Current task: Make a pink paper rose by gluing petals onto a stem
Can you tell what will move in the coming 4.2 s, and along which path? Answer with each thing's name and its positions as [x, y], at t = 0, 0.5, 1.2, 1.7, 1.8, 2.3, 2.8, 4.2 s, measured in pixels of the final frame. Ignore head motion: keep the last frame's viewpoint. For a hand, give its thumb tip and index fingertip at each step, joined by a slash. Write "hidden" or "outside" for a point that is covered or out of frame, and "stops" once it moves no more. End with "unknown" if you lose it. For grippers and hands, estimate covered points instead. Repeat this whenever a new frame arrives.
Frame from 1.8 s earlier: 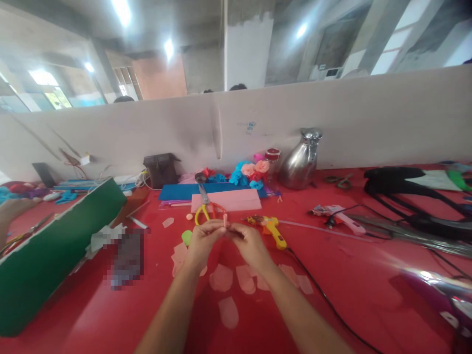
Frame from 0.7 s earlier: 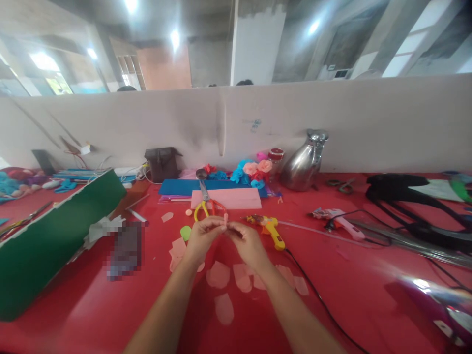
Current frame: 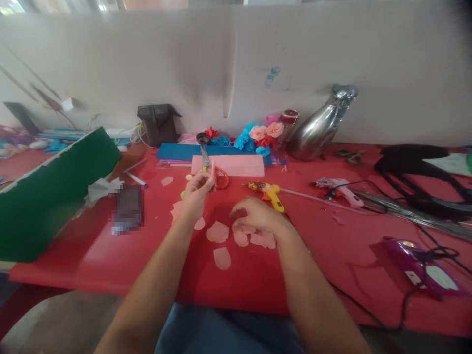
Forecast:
thin stem with rolled pink paper bud: [213, 171] [223, 179] [222, 176] [223, 177] [224, 177] [224, 177] [216, 175] [224, 177]
pink paper petal: hidden hidden [237, 204] [236, 195] [236, 195] [233, 200] [227, 194] [234, 187]
pink paper petal: hidden hidden hidden hidden hidden hidden [237, 201] [236, 217]
left hand: [214, 178]/[214, 180] [222, 184]/[221, 184] [228, 189]/[225, 190] [231, 190]/[233, 188] [230, 189]/[232, 189] [231, 190]/[231, 196] [226, 188]/[223, 193] [236, 193]/[234, 187]
right hand: [236, 223]/[231, 220] [246, 225]/[241, 225] [241, 197]/[236, 195] [242, 190]/[240, 188] [243, 189]/[240, 187] [239, 194]/[237, 193] [245, 194]/[243, 193] [237, 189]/[234, 190]

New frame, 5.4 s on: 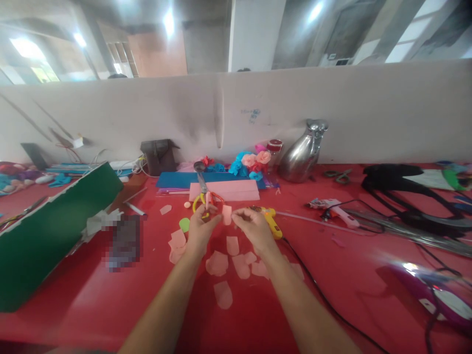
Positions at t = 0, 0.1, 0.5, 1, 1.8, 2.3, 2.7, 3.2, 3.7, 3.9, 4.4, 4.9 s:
thin stem with rolled pink paper bud: [209, 200] [213, 202] [216, 204] [214, 202] [217, 204] [188, 198] [200, 199] [211, 203] [217, 206] [218, 203] [216, 203] [209, 201]
pink paper petal: [227, 214] [227, 210] [228, 210] [225, 213] [226, 212] [206, 209] [215, 214] [224, 223] [229, 226] [232, 215] [232, 211] [226, 212]
pink paper petal: [232, 246] [232, 246] [232, 246] [232, 246] [232, 246] [231, 246] [232, 242] [236, 255] stops
left hand: [223, 215]/[219, 210] [225, 216]/[225, 215] [226, 218]/[228, 216] [225, 215]/[226, 216] [225, 218]/[229, 218] [200, 207]/[196, 213] [208, 212]/[204, 217] [217, 219]/[214, 221] [222, 223]/[221, 225] [229, 219]/[227, 217] [229, 217]/[227, 219] [223, 213]/[221, 214]
right hand: [233, 215]/[232, 218] [233, 216]/[230, 218] [230, 217]/[227, 216] [231, 217]/[227, 214] [231, 213]/[227, 215] [233, 239]/[232, 237] [233, 237]/[236, 238] [231, 230]/[232, 222] [233, 221]/[230, 208] [236, 213]/[236, 201] [233, 213]/[235, 209] [228, 213]/[229, 214]

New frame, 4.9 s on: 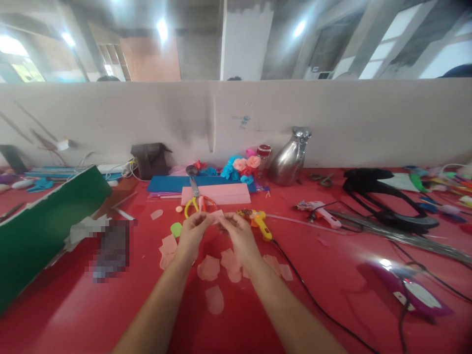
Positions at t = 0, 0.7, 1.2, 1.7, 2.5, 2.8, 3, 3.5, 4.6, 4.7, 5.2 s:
thin stem with rolled pink paper bud: [201, 205] [212, 216] [206, 215] [206, 216] [206, 217] stops
yellow hot glue gun: [260, 221] [262, 213] [276, 200] [250, 215] [236, 225] [237, 224] [236, 224] [237, 224] [237, 222] stops
pink paper petal: [218, 215] [218, 235] [212, 233] stops
left hand: [214, 216]/[213, 217] [216, 232]/[215, 233] [209, 230]/[207, 232] [205, 233]/[207, 233] [209, 232]/[208, 233] [208, 232]/[207, 233] [208, 232]/[208, 233] [208, 232]/[207, 234] [211, 236]/[206, 235] stops
right hand: [220, 216]/[220, 217] [260, 221]/[258, 218] [262, 203]/[266, 201] [240, 226]/[243, 225] [231, 239]/[233, 231] [232, 237]/[236, 231] [231, 237]/[236, 231] [231, 239]/[238, 232] [231, 235]/[240, 228] [231, 234]/[240, 228] [231, 231]/[240, 225]

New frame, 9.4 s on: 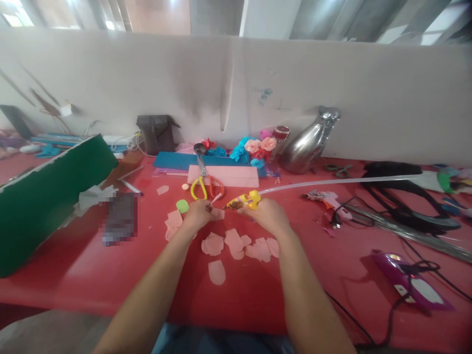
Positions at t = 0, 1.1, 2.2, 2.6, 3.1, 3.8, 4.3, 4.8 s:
thin stem with rolled pink paper bud: [216, 198] [235, 206] [229, 188] [231, 191] stops
yellow hot glue gun: [250, 200] [275, 205] stops
pink paper petal: [218, 213] [233, 215] [243, 193] [237, 192] stops
left hand: [215, 217]/[211, 214] [224, 221]/[230, 205] [230, 200]/[227, 200] [230, 201]/[229, 202] stops
right hand: [240, 209]/[250, 208] [229, 215]/[223, 212] [245, 191]/[246, 190] [243, 193]/[242, 191] stops

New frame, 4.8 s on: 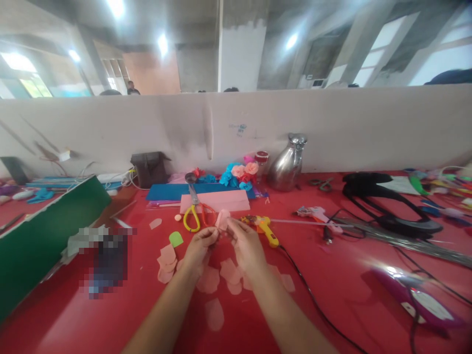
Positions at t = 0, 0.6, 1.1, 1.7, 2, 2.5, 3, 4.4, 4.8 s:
thin stem with rolled pink paper bud: [219, 219] [218, 219] [218, 219] [219, 218] [219, 218] [221, 221] [222, 224] [226, 229] [226, 230]
pink paper petal: [223, 219] [223, 219] [223, 218] [222, 218] [222, 218] [225, 220] [226, 223] [228, 229] [228, 229]
right hand: [228, 218]/[227, 219] [228, 218]/[227, 218] [227, 218]/[227, 219] [227, 219]/[227, 222] [227, 219]/[227, 221] [223, 226]/[223, 223] [224, 223]/[223, 228] [234, 214]/[223, 228] [233, 216]/[226, 236]

